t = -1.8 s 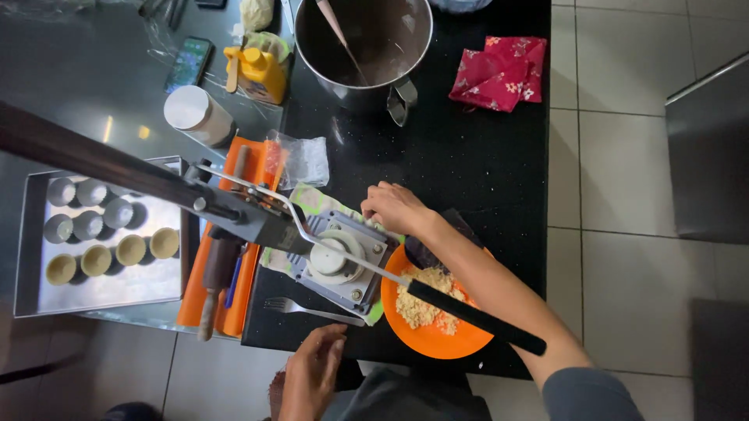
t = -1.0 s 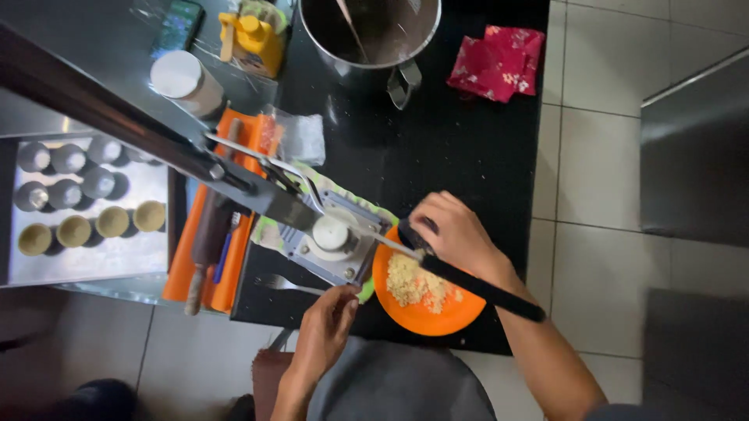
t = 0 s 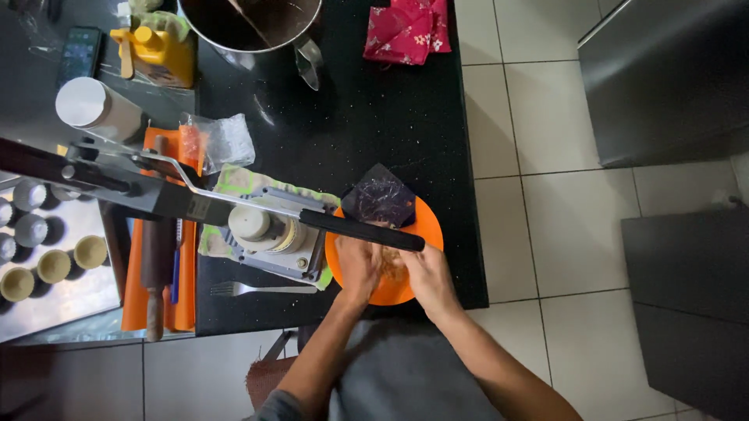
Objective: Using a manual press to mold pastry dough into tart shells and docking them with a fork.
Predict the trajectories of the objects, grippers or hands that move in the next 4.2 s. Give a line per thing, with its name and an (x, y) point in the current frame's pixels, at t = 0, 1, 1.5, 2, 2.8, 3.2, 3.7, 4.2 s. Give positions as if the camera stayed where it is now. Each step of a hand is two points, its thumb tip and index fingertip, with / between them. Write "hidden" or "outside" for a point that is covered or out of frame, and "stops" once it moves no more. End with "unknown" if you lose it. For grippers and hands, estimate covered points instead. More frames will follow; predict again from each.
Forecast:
metal press lever with black grip: (314, 219) (314, 219) (314, 219) (314, 219) (314, 219) (285, 214) (292, 229) (322, 236)
clear plastic sheet: (380, 196) (380, 193) (370, 208) (366, 242) (264, 240) (273, 242) (279, 251) (279, 251)
left hand: (381, 235)/(382, 225) (374, 179)/(358, 167) (349, 223)/(346, 207) (327, 237)/(333, 235) (222, 233)/(233, 237) (231, 232)/(238, 237) (203, 228)/(175, 217) (245, 243)/(243, 233)
right hand: (401, 246)/(390, 245) (391, 239)/(394, 224) (398, 256)/(399, 257) (397, 220)/(380, 220) (276, 129)/(292, 146) (246, 232)/(274, 232) (267, 236)/(290, 242) (301, 235)/(313, 238)

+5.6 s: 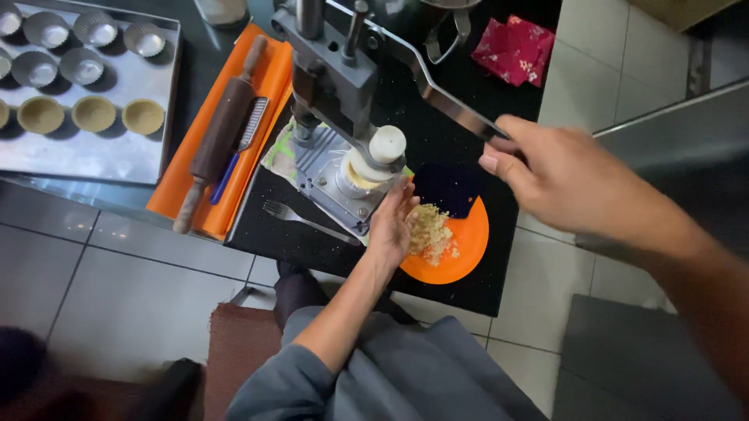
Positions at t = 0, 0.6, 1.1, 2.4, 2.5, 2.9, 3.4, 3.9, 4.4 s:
metal press lever with black grip: (474, 122) (446, 145) (428, 169) (461, 131) (475, 134) (488, 127) (466, 129) (469, 123) (469, 120)
left hand: (399, 187)/(408, 180) (336, 141)/(337, 144) (331, 120)/(317, 99) (338, 188)/(331, 175) (354, 200)/(347, 187) (390, 195)/(393, 198) (401, 182)/(403, 186) stops
right hand: (488, 153)/(506, 147) (437, 175)/(455, 178) (413, 185)/(427, 194) (474, 167)/(485, 158) (491, 172)/(504, 160) (510, 168)/(533, 152) (489, 166)/(521, 148) (492, 161)/(520, 141) (494, 162)/(524, 136)

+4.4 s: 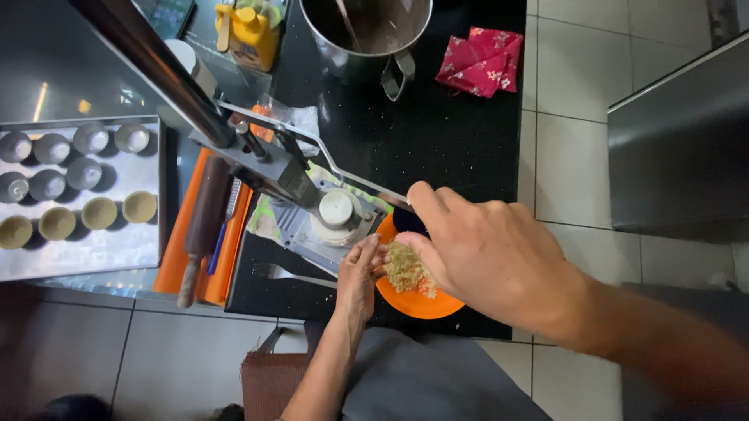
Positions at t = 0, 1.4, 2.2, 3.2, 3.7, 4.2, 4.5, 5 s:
metal press lever with black grip: (386, 195) (417, 215) (417, 215) hidden hidden hidden hidden hidden
left hand: (371, 240)/(379, 239) (375, 243)/(380, 242) (334, 264)/(339, 254) (270, 271)/(269, 265) (272, 266)/(270, 258) (268, 264)/(268, 259) (266, 264)/(262, 254) (267, 263)/(264, 254)
right hand: (406, 241)/(427, 210) (490, 192)/(475, 201) (457, 279)/(459, 277) (445, 279)/(455, 272) (347, 301)/(351, 291) (324, 292)/(325, 286) (314, 284)/(320, 280) (334, 287)/(341, 285)

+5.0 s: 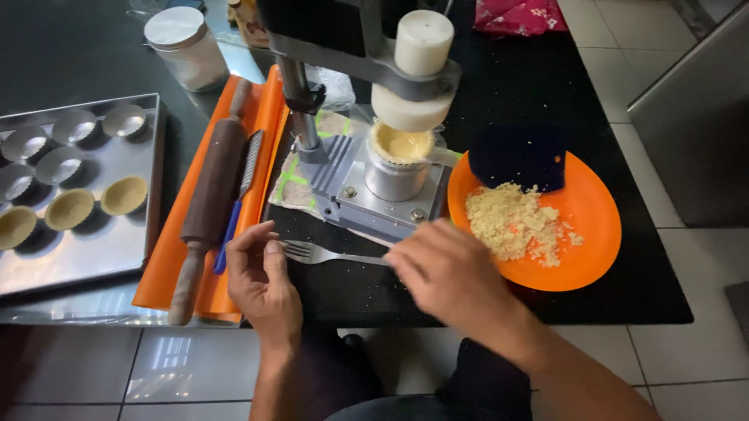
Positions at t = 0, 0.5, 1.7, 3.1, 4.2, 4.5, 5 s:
clear plastic sheet: (405, 144) (408, 145) (465, 129) (507, 123) (567, 134) stops
tart tin with pastry dough: (401, 143) (401, 143) (475, 138) (492, 177) (553, 183) (563, 182) (560, 187)
left hand: (272, 244)/(265, 227) (339, 152)/(353, 167) (427, 160)/(432, 184) (471, 182)/(472, 162) (521, 176)/(521, 167) (522, 183)/(522, 176) (522, 185)/(525, 175)
right hand: (390, 262)/(400, 259) (467, 126)/(448, 142) (495, 101)/(493, 113) (552, 103)/(556, 106) (542, 173)/(545, 150) (553, 165)/(558, 155) (546, 170)/(553, 161)

